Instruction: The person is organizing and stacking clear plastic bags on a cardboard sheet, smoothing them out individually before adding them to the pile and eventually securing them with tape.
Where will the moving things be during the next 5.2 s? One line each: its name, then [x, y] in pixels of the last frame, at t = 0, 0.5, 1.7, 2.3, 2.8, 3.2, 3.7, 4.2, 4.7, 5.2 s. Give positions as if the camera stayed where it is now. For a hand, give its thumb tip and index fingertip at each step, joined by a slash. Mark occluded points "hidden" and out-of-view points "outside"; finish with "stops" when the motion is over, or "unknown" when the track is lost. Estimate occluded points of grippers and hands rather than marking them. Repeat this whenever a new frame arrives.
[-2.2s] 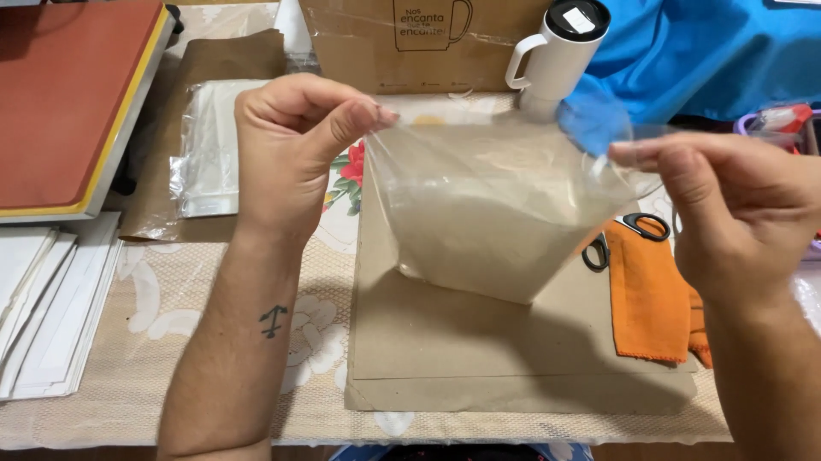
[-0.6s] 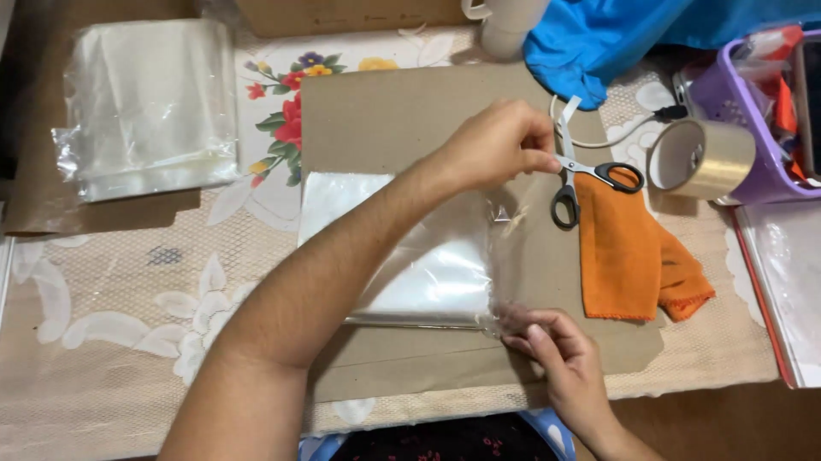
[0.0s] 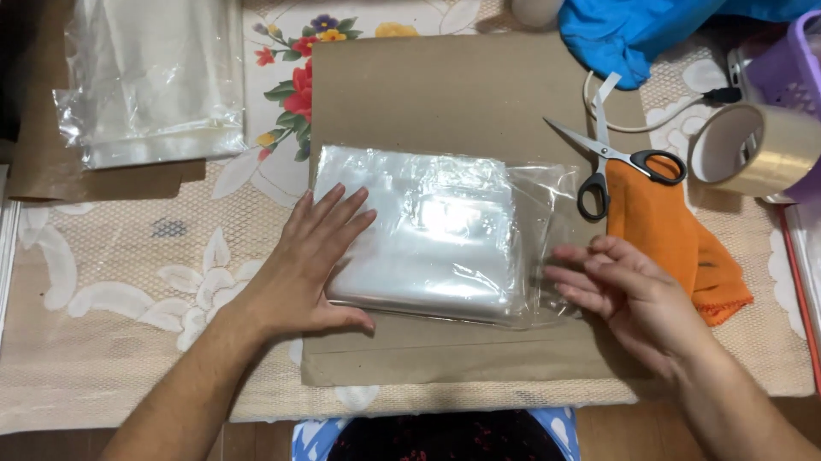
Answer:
clear plastic pack of bags: [430, 237] [409, 252] [404, 242] [387, 230] [381, 225] [375, 224] [415, 233] [452, 235] [417, 206] [417, 206]
roll of clear packing tape: [753, 150] [753, 150] [753, 150] [753, 150] [753, 150] [753, 150] [753, 150] [753, 150] [743, 142] [625, 160]
left hand: [377, 331]/[375, 212] [368, 315]/[347, 193] [365, 314]/[344, 192] [363, 315]/[342, 191] [362, 314]/[340, 191] [345, 283]/[319, 176] [355, 257]/[336, 180] [439, 280]/[424, 196] [519, 281]/[518, 217] [523, 167]/[531, 105]
right hand: [590, 266]/[583, 249] [518, 284]/[495, 251] [439, 291]/[392, 262] [393, 289]/[343, 263] [374, 293]/[325, 262] [446, 268]/[410, 210] [456, 264]/[434, 196] [534, 223]/[508, 186] [704, 162]/outside [614, 201]/[722, 145]

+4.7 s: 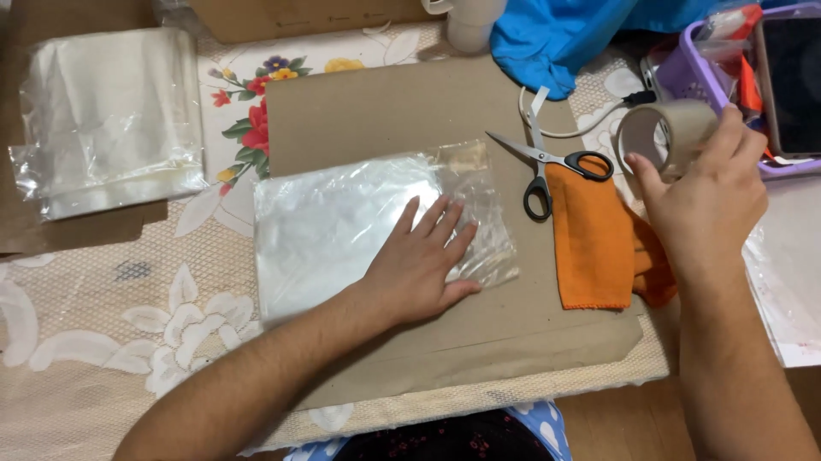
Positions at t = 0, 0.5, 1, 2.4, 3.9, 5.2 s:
roll of clear packing tape: [667, 138] [559, 164] [504, 188] [440, 216] [377, 229] [377, 229]
black-handled scissors: [541, 156] [541, 156] [541, 156] [541, 156] [486, 193] [435, 180]
left hand: [481, 285]/[474, 225] [446, 178]/[456, 123] [434, 166]/[444, 158] [393, 185]/[404, 174] [365, 172]/[345, 186] [357, 165]/[346, 181]
right hand: [632, 159]/[730, 112] [549, 201]/[626, 143] [501, 229]/[556, 190] [416, 280]/[463, 219] [506, 263]/[487, 196] [463, 241]/[441, 194]

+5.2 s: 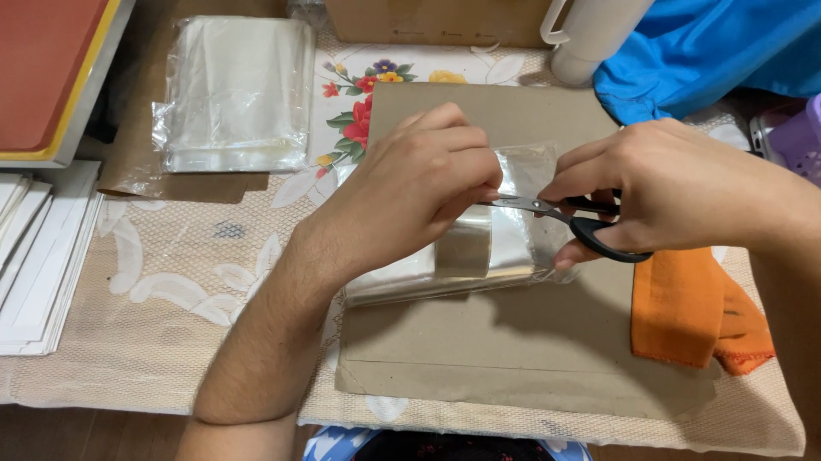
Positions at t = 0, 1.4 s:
left hand: [490, 180]/[476, 193] outside
right hand: [562, 271]/[546, 221] [557, 275]/[554, 242]

